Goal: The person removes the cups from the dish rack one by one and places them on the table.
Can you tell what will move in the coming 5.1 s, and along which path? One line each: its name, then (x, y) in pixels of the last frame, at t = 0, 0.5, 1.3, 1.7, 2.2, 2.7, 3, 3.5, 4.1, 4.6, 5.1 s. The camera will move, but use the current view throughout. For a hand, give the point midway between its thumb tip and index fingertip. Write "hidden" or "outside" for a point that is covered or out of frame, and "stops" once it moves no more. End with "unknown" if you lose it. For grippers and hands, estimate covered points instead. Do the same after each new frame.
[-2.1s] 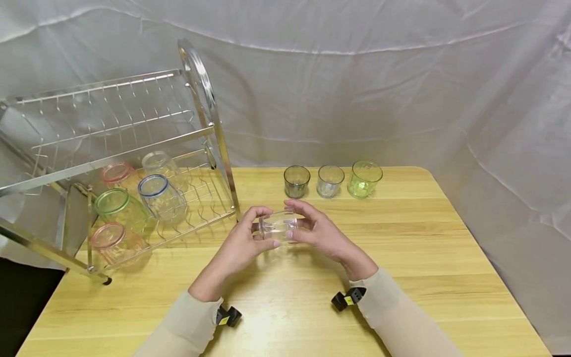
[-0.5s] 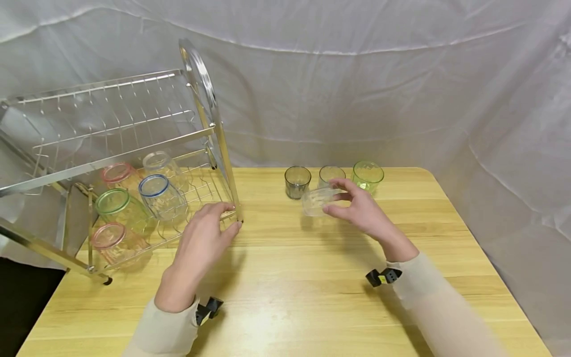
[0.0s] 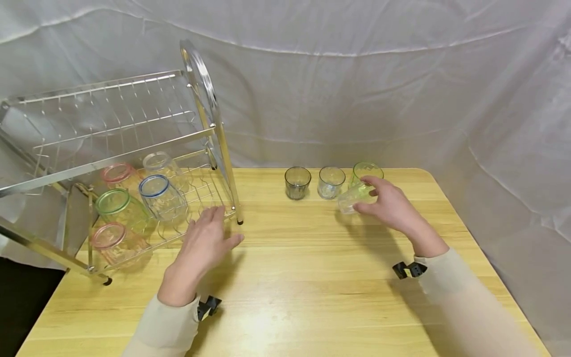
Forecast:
clear plastic cup: (355, 197) (390, 192) (398, 184) stops
right hand: (359, 191) (392, 185) (397, 176) stops

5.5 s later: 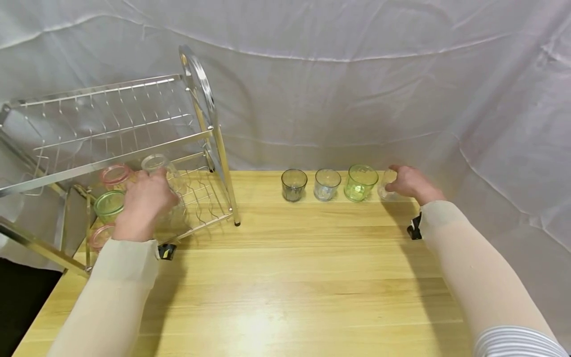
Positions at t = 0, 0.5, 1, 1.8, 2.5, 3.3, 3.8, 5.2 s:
blue-tinted plastic cup: (166, 204) (168, 203) (179, 202) (210, 218) (268, 221) (281, 224) (283, 226) (306, 206)
left hand: (172, 185) (166, 187) (172, 192) (207, 212) (267, 219) (278, 225) (279, 225) (252, 221)
right hand: (390, 176) (390, 177) (390, 175) (384, 167) (326, 194) (292, 214) (293, 217) (313, 199)

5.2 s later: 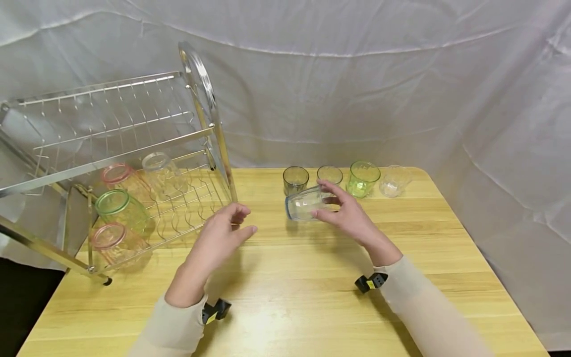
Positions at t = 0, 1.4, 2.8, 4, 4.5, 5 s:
blue-tinted plastic cup: (308, 203) (297, 215) stops
left hand: (254, 219) (233, 224) unknown
right hand: (315, 197) (293, 205) stops

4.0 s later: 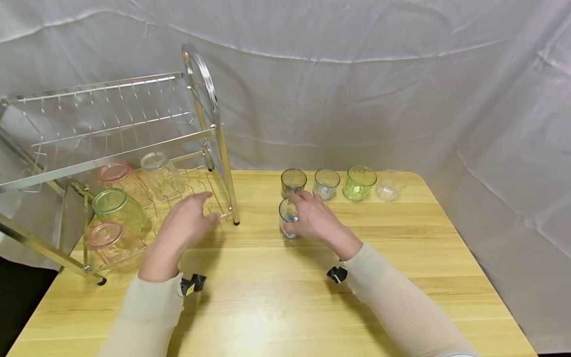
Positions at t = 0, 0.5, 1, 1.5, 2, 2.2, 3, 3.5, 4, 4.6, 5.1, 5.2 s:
clear plastic cup: (163, 176) (169, 175) (171, 176) (172, 178) (173, 179) (175, 181) (186, 190) (202, 207) (237, 221) (274, 231) (280, 234) (281, 234)
left hand: (216, 201) (175, 167) (166, 169) (170, 164) (164, 164) (165, 166) (184, 186) (199, 203) (237, 219) (269, 230) (277, 234) (278, 235)
right hand: (288, 208) (288, 209) (287, 209) (287, 209) (287, 209) (287, 209) (288, 209) (294, 205) (303, 205) (293, 226) (291, 233) (292, 233)

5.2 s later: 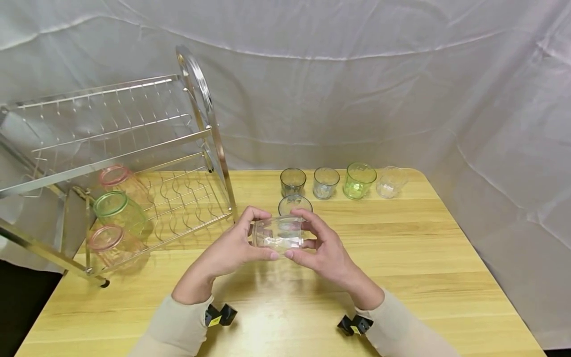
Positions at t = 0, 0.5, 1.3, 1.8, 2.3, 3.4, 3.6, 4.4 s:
clear plastic cup: (278, 233) (279, 235) (301, 233) (327, 226) (336, 215) stops
left hand: (276, 234) (277, 237) (245, 228) (221, 215) (225, 222) (227, 226) unknown
right hand: (290, 232) (290, 233) (307, 226) (327, 216) (335, 205) (328, 202) stops

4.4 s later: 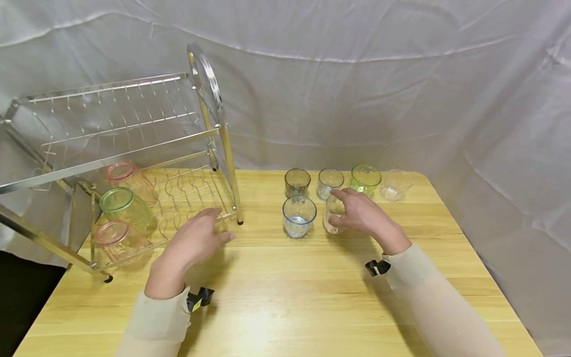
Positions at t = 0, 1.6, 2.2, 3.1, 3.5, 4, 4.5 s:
pink-tinted plastic cup: (123, 243) hidden hidden (224, 231) (263, 230) (280, 234) (282, 237)
right hand: (333, 203) (333, 203) (333, 204) (331, 198) (311, 216) (292, 232) (290, 237)

